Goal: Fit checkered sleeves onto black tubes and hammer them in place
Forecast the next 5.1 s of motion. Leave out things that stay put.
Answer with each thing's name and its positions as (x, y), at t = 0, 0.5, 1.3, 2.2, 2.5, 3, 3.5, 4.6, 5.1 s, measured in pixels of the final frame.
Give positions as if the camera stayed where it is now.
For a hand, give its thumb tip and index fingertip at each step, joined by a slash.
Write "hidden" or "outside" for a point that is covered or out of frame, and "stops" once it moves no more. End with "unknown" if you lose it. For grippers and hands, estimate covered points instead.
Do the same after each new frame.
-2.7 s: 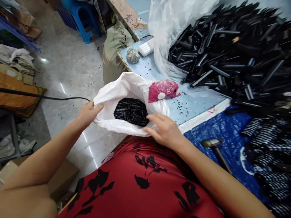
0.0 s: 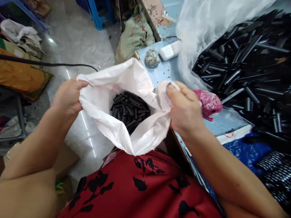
white woven sack: (127, 106) (128, 104) (132, 120) (138, 118) (139, 116) (144, 119) (143, 115) (184, 131) (184, 131)
pink pouch with white dots: (207, 104) (207, 104) (207, 104) (207, 104) (192, 98) (177, 105) (193, 105) stops
small yellow-tipped hammer: (234, 191) (234, 191) (234, 191) (234, 191) (234, 191) (234, 191) (234, 191) (265, 206) (266, 212)
left hand: (90, 88)/(89, 83) (102, 96)/(100, 95) (132, 141)/(139, 128) (170, 113)/(169, 97) (170, 109)/(171, 95) (183, 87)/(170, 96) (152, 137)/(145, 125) outside outside/(283, 111)
right hand: (165, 87)/(166, 99) (166, 99)/(166, 104) (148, 127)/(147, 126) (187, 114)/(187, 105) (186, 106)/(199, 88) (179, 112)/(179, 97) (254, 198)/(234, 188) outside outside

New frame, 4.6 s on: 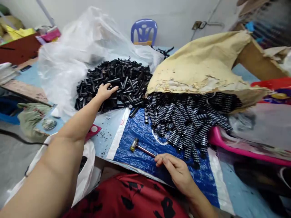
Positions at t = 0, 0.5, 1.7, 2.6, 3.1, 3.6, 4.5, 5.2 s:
small yellow-tipped hammer: (149, 153) (153, 156) (153, 156) (153, 156) (153, 156) (150, 148) (154, 161) (160, 163)
black plastic tube: hidden hidden (130, 151) (141, 150) (138, 149) (128, 141) hidden hidden
checkered sleeve: hidden hidden (157, 160) (143, 153) (139, 151) (128, 143) hidden hidden
black plastic tube: hidden hidden (132, 124) (132, 124) (132, 124) (132, 124) (132, 124) (125, 121)
checkered sleeve: hidden hidden (138, 124) (138, 124) (138, 124) (138, 124) (138, 124) (153, 146)
left hand: (118, 89)/(110, 85) (123, 103)/(123, 102) (136, 142)/(135, 142) (143, 143)/(145, 150) (140, 145)/(141, 144) (133, 145)/(128, 143) (109, 148)/(105, 147) (126, 127)/(124, 123)
right hand: (163, 158)/(159, 167) (172, 130)/(166, 126) (162, 144)/(151, 144) (137, 168)/(149, 146) (139, 168)/(150, 143) (154, 155)/(152, 150) (155, 152)/(155, 147) (156, 137)/(150, 137)

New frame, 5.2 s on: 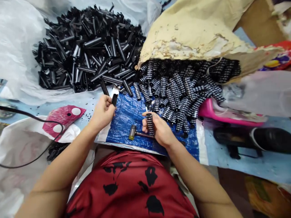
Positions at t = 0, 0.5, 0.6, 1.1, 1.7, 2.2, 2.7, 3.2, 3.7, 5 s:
small yellow-tipped hammer: (146, 135) (146, 135) (146, 135) (146, 135) (146, 135) (146, 135) (155, 130) (127, 138) (143, 137) (147, 139)
black plastic tube: (114, 100) (134, 124) (139, 126) (133, 122) (133, 125) (132, 130) (122, 122) (122, 121) hidden hidden
checkered sleeve: (150, 124) (153, 128) (154, 126) (140, 120) (139, 132) (135, 132) (122, 123) (123, 122) (50, 167) hidden
black plastic tube: (105, 88) (105, 88) (105, 88) (105, 88) (105, 88) (105, 88) (105, 88) (105, 88) (105, 88) (121, 121)
left hand: (116, 107)/(113, 102) (142, 124)/(137, 128) (148, 129)/(144, 129) (144, 127)/(143, 123) (135, 120)/(138, 126) (139, 126)/(138, 126) (126, 125)/(120, 123) (127, 127)/(119, 121) unknown
right hand: (153, 115)/(144, 116) (161, 113)/(146, 117) (165, 113)/(146, 115) (137, 141)/(152, 107) (134, 145)/(148, 119) (131, 144)/(141, 120) (155, 135)/(153, 132) (134, 141)/(132, 137) (144, 139)/(145, 136) (162, 113)/(151, 118)

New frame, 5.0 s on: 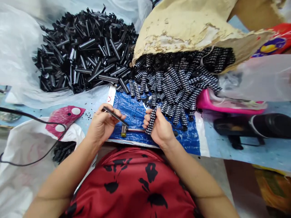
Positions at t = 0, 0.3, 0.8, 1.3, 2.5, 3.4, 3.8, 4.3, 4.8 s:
small yellow-tipped hammer: (141, 131) (141, 131) (141, 131) (141, 131) (136, 120) (145, 130) stops
black plastic tube: (115, 116) (123, 122) (132, 119) (135, 119) (116, 117) hidden hidden hidden hidden
checkered sleeve: (151, 122) (149, 126) (139, 116) (139, 125) (117, 118) hidden hidden hidden hidden
black plastic tube: (124, 86) (124, 86) (124, 86) (124, 86) (124, 86) (124, 86) (123, 84) (118, 106) (140, 118)
checkered sleeve: hidden hidden hidden hidden hidden hidden (140, 94) (152, 114) (148, 116)
left hand: (115, 112)/(111, 110) (127, 114)/(127, 112) (144, 123)/(140, 124) (136, 115)/(138, 123) (123, 122)/(118, 120) unknown
right hand: (156, 106)/(146, 112) (153, 110)/(142, 114) (140, 128)/(146, 103) (133, 138)/(147, 116) (144, 125)/(142, 120) (143, 112)/(146, 107) (143, 101)/(143, 94) (161, 97)/(149, 104) (157, 106)/(144, 109)

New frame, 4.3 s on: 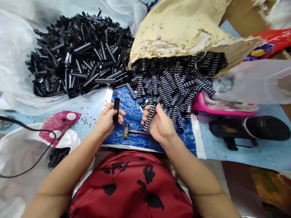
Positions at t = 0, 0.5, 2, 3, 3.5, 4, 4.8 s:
small yellow-tipped hammer: (144, 133) (144, 133) (146, 125) (136, 133) (139, 131) (142, 136) (142, 136)
black plastic tube: (116, 110) (137, 123) (117, 122) hidden hidden hidden hidden
checkered sleeve: (150, 118) (145, 121) (118, 123) hidden hidden hidden hidden
black plastic tube: hidden hidden hidden hidden hidden (98, 80) (134, 127)
checkered sleeve: hidden hidden hidden hidden hidden (186, 120) (150, 126)
left hand: (119, 109)/(118, 106) (147, 127)/(142, 125) (121, 126)/(116, 124) (79, 157)/(80, 149) (111, 89)/(111, 84) (98, 83)/(97, 74) (142, 127)/(139, 129)
right hand: (158, 101)/(147, 108) (155, 111)/(141, 113) (147, 131)/(145, 127) (142, 135)/(143, 131) (152, 136)/(151, 131) (182, 123)/(187, 116) (143, 125)/(143, 123)

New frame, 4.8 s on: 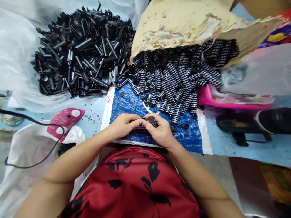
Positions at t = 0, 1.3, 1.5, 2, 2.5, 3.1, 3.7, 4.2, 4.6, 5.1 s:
small yellow-tipped hammer: (143, 128) (143, 128) (143, 128) (143, 128) (143, 128) (147, 119) (127, 136) (135, 130) (136, 128) (141, 128)
black plastic tube: (136, 123) (139, 121) (133, 119) (136, 121) (135, 125) (117, 119) (117, 118) hidden hidden hidden
checkered sleeve: (152, 122) (149, 117) (140, 116) (138, 126) (137, 125) (117, 121) (118, 119) hidden hidden hidden
left hand: (144, 122)/(141, 125) (149, 125)/(144, 123) (144, 122)/(141, 123) (136, 116)/(136, 126) (139, 119)/(141, 120) (120, 123)/(115, 121) (121, 122)/(115, 119) (88, 147)/(89, 140) (101, 84)/(98, 88) (116, 103)/(112, 102)
right hand: (145, 121)/(146, 118) (156, 109)/(143, 111) (140, 128)/(144, 104) (133, 141)/(145, 115) (134, 137)/(143, 118) (150, 127)/(147, 123) (133, 137)/(130, 132) (138, 132)/(140, 127) (160, 133)/(159, 130) (185, 118)/(190, 112)

